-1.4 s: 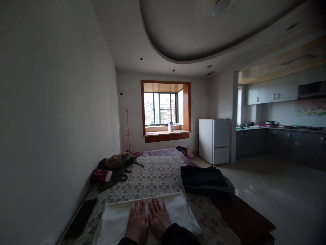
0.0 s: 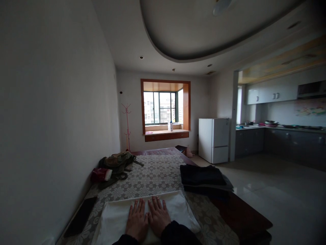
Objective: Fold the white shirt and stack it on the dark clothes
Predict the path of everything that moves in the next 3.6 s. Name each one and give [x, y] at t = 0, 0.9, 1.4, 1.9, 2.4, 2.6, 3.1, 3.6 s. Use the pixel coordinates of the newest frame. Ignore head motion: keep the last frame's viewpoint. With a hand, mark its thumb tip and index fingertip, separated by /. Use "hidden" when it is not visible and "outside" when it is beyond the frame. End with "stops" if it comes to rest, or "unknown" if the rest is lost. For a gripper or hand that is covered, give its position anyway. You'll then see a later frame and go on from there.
left hand: [146, 216]/[144, 202] [118, 218]/[115, 207] [118, 218]/[114, 206] [120, 216]/[115, 204] [118, 215]/[114, 204] [118, 215]/[115, 204] [135, 228]/[138, 211] outside/[142, 223]
right hand: [148, 215]/[148, 202] [176, 207]/[175, 196] [175, 207]/[175, 196] [174, 205]/[172, 195] [171, 206]/[172, 195] [171, 206]/[171, 194] [158, 225]/[154, 208] [150, 244]/[148, 221]

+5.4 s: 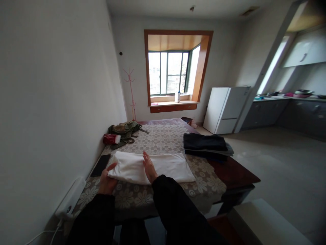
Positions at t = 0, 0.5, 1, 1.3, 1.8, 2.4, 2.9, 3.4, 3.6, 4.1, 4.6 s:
white shirt: [151, 168] [156, 167] [167, 167] [168, 167] [167, 168] [165, 169] [165, 168] [166, 168] [168, 168] [166, 169] [165, 168]
right hand: [146, 156]/[144, 152] [158, 148]/[150, 147] unknown

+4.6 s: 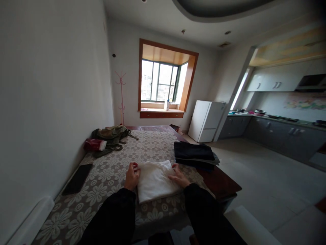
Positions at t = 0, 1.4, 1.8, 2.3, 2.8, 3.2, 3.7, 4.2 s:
white shirt: [155, 180] [186, 146] [189, 144] [191, 146] [193, 148] [191, 147] [193, 146] [194, 146]
right hand: [170, 178]/[169, 168] [194, 143]/[194, 140] [201, 145]/[196, 138] [203, 149]/[197, 140] [200, 150]/[197, 141] [194, 145]/[194, 142] [181, 150]/[181, 146] [178, 155]/[176, 154]

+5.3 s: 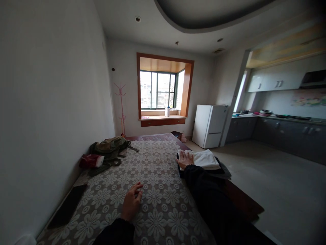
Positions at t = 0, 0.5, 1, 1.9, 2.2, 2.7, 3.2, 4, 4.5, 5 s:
right hand: [177, 158]/[179, 153] [196, 160]/[196, 157] [188, 156]/[190, 153] [177, 162]/[180, 153] [178, 162]/[177, 153] [173, 166]/[174, 166] [183, 178]/[179, 173] [183, 175]/[181, 175] [182, 178]/[177, 177] [176, 176]/[176, 176]

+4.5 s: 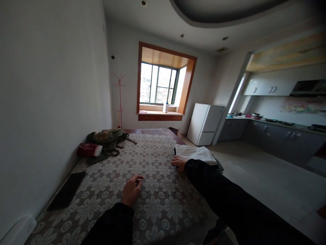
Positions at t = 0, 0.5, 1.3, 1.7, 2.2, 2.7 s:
left hand: [141, 182]/[144, 179] [141, 182]/[144, 180] [140, 183]/[144, 181] [141, 183]/[144, 180] [141, 182]/[144, 180] [147, 176]/[145, 178]
right hand: [178, 170]/[174, 169] [173, 168]/[173, 168] [175, 164]/[172, 166] [171, 160]/[170, 160] [174, 155]/[174, 149] [152, 161]/[152, 160]

